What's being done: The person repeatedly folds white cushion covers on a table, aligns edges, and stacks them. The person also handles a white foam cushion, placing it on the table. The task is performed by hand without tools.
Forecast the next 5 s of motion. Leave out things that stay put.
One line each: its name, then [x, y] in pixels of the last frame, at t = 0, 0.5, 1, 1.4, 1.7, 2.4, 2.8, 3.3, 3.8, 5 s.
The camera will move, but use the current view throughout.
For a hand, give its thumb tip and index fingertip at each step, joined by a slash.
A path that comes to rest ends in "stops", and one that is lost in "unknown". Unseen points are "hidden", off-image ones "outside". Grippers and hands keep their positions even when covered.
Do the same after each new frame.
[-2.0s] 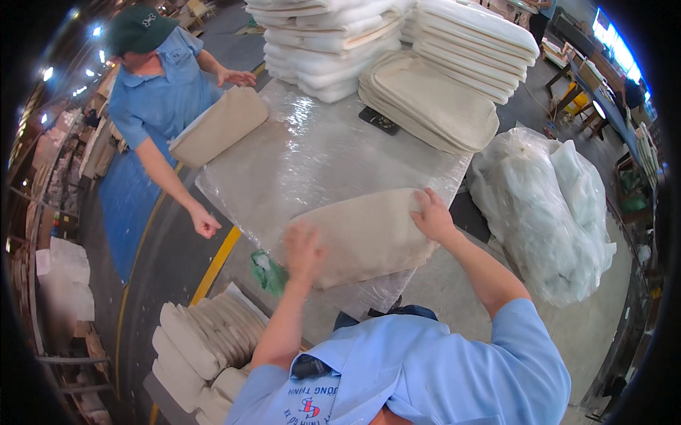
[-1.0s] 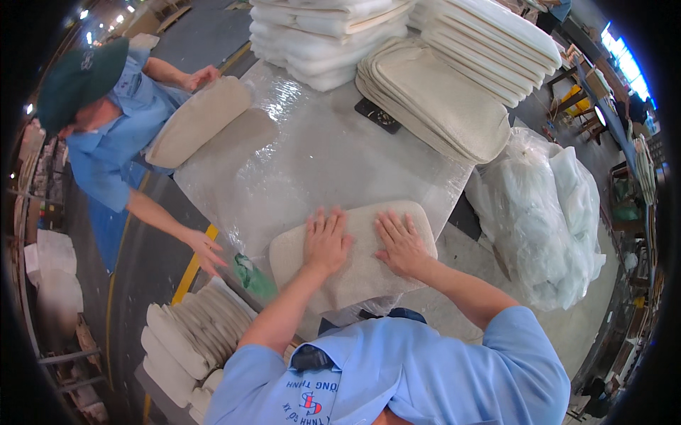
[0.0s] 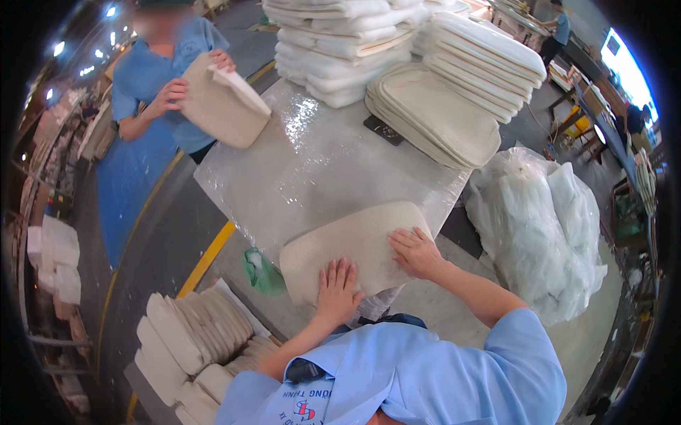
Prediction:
beige fabric-covered cushion: [355, 253] [362, 258] [357, 255] [354, 254] [362, 247] [379, 237] [378, 241] [380, 238] [378, 235] [381, 240]
left hand: [362, 293]/[353, 264] [365, 314]/[368, 293] [358, 309]/[359, 291] [279, 270]/[273, 268] [301, 257]/[304, 256] [354, 237]/[351, 210] [369, 248]/[371, 222] [384, 288]/[386, 253] [391, 266]/[390, 260] [381, 213]/[385, 198]
right hand: [394, 259]/[391, 234] [364, 226]/[367, 221] [214, 39]/[216, 21] [343, 99]/[350, 85] [395, 186]/[401, 161] [367, 242]/[375, 219] [392, 237]/[404, 214] [424, 258]/[424, 264] [395, 276]/[398, 265] [378, 249]/[385, 229]

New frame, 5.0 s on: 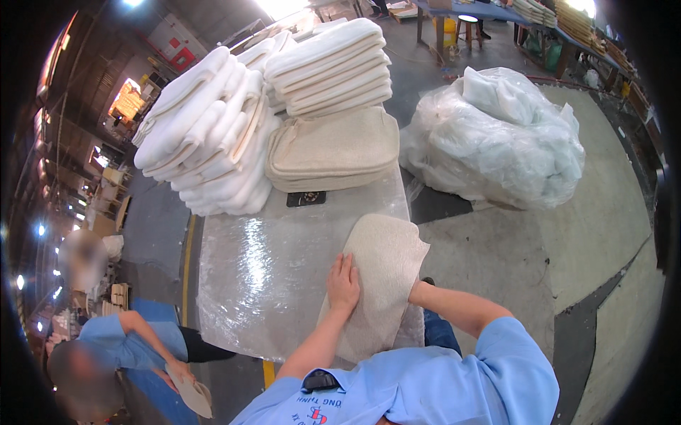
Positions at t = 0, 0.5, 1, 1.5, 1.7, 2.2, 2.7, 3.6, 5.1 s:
left hand: [355, 267]/[349, 252] [355, 268]/[348, 253] [352, 242]/[347, 237] [359, 238]/[351, 233] [356, 240]/[348, 235] [354, 240]/[347, 236] [354, 240]/[347, 235] [393, 285]/[391, 276] [343, 250]/[340, 247]
right hand: [379, 292]/[372, 272] [378, 289]/[373, 267] [376, 292]/[368, 270] [380, 285]/[372, 267] [385, 296]/[375, 275] [382, 293]/[375, 269] [394, 300]/[385, 281] [430, 298]/[430, 293] [383, 305]/[370, 287]

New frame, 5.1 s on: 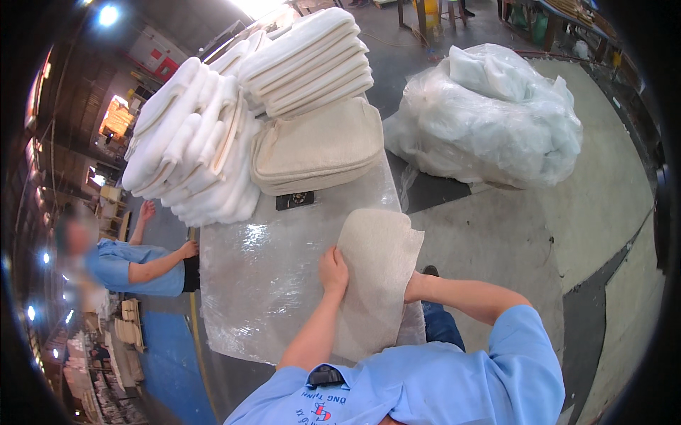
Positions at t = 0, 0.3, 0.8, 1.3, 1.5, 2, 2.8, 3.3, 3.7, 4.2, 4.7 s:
left hand: [336, 249]/[334, 245] [339, 246]/[336, 242] [341, 245]/[334, 238] [364, 235]/[357, 216] [368, 245]/[361, 224] [415, 297]/[401, 267] [399, 305]/[392, 274] [394, 301]/[397, 271] [395, 281]/[395, 258] [348, 253]/[343, 241] [348, 231]/[345, 222]
right hand: [382, 301]/[368, 283] [381, 296]/[368, 278] [401, 311]/[389, 300] [427, 311]/[425, 312] [412, 308]/[416, 298] [460, 290]/[466, 278] [401, 283]/[405, 285] [397, 312]/[386, 301] [381, 291]/[369, 275] [380, 272]/[375, 249] [397, 242]/[377, 240]

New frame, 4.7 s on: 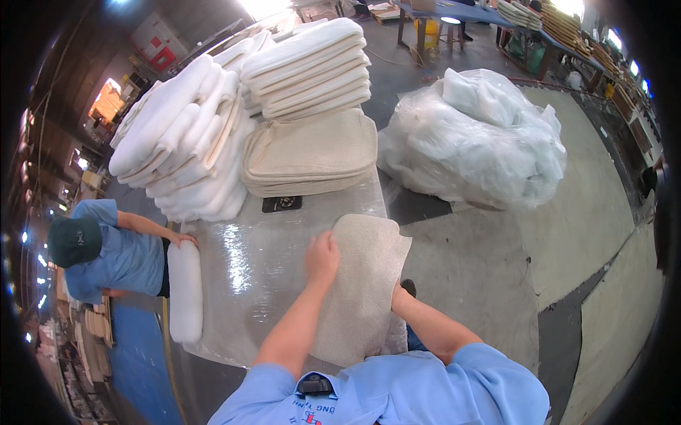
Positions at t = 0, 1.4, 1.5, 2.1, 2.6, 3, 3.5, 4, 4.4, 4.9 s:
small wad of white fiber scraps: hidden hidden hidden hidden hidden hidden [401, 340] [423, 315] [392, 320] [364, 319]
left hand: [333, 241]/[331, 232] [363, 221]/[356, 221] unknown
right hand: [381, 254]/[361, 251] [367, 273]/[359, 262] [365, 276]/[360, 263] [367, 289]/[362, 267] [369, 305]/[356, 285] [367, 313]/[352, 296] [403, 349]/[392, 343] [442, 304]/[425, 306] [415, 319]/[402, 313] [374, 326]/[370, 327]

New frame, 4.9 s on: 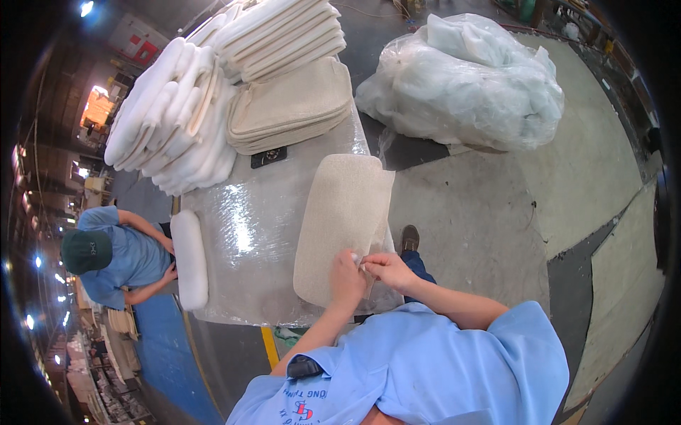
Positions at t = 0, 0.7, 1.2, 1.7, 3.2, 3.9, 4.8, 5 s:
small wad of white fiber scraps: [355, 258] [342, 223] [363, 231] hidden [360, 269] hidden hidden hidden
left hand: [361, 266]/[353, 252] [344, 223]/[340, 207] [367, 234]/[361, 213] [384, 279]/[383, 271] [358, 256]/[362, 239] [380, 269]/[368, 261] [352, 241]/[347, 243] [317, 232]/[311, 231]
right hand: [366, 264]/[363, 266] [381, 238]/[382, 237] [473, 229]/[469, 232] [331, 184]/[326, 172] [372, 269]/[352, 257] [379, 244]/[381, 243] [362, 258]/[346, 247] [369, 261]/[353, 247]

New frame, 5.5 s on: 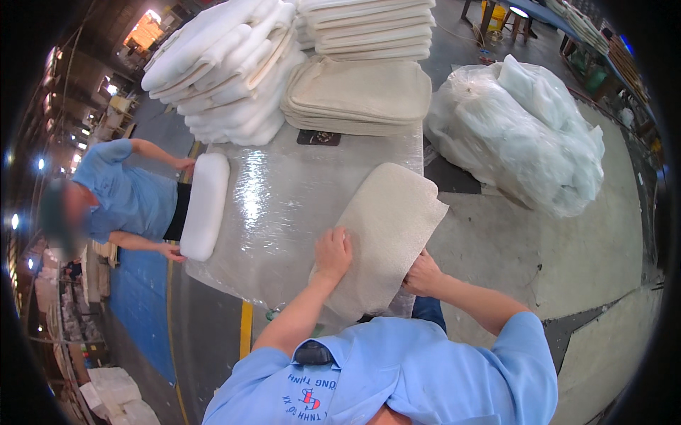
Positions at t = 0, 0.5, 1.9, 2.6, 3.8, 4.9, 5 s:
small wad of white fiber scraps: hidden hidden hidden [336, 317] [287, 322] hidden hidden
left hand: [349, 237]/[344, 229] [368, 247]/[366, 230] [314, 279]/[318, 278] [330, 312]/[323, 298] [285, 322]/[281, 322] [310, 312]/[316, 311] [309, 318]/[313, 317]
right hand: [395, 280]/[387, 261] [423, 259]/[434, 236] [341, 280]/[334, 277] [342, 312]/[321, 297] [353, 244]/[347, 222] [359, 251]/[355, 228] [365, 253]/[359, 230]

